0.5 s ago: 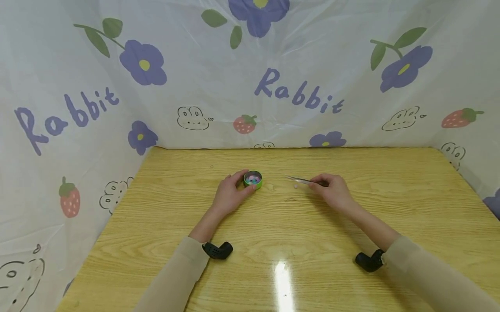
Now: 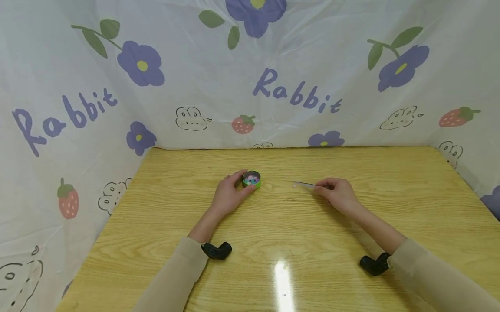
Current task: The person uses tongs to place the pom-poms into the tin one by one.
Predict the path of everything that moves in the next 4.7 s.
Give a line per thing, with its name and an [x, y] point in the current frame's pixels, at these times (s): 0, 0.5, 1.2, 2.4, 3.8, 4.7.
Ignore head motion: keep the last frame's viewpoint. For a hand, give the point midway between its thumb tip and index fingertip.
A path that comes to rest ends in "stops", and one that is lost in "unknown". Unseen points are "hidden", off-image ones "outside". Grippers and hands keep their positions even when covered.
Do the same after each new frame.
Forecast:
metal tweezers: [313, 185] [314, 188] [314, 188] [305, 181] [273, 178] [270, 178]
small pale pink pom-pom: [295, 185] [295, 185] [295, 185] [286, 178] [254, 176] [252, 176]
right hand: [307, 187] [308, 188] [309, 189] [300, 183] [269, 180] [266, 180]

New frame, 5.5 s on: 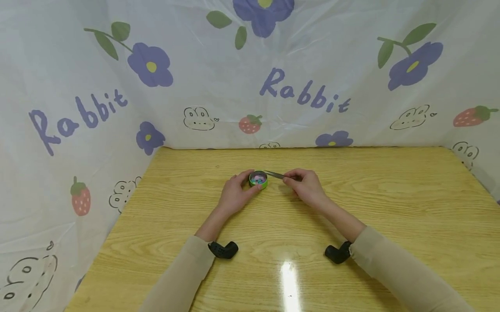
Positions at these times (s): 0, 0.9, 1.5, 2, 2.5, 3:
metal tweezers: [281, 176] [309, 175] [324, 181] [335, 188] [343, 190] [349, 192]
right hand: [275, 179] [303, 176] [319, 184] [330, 190] [338, 193] [343, 195]

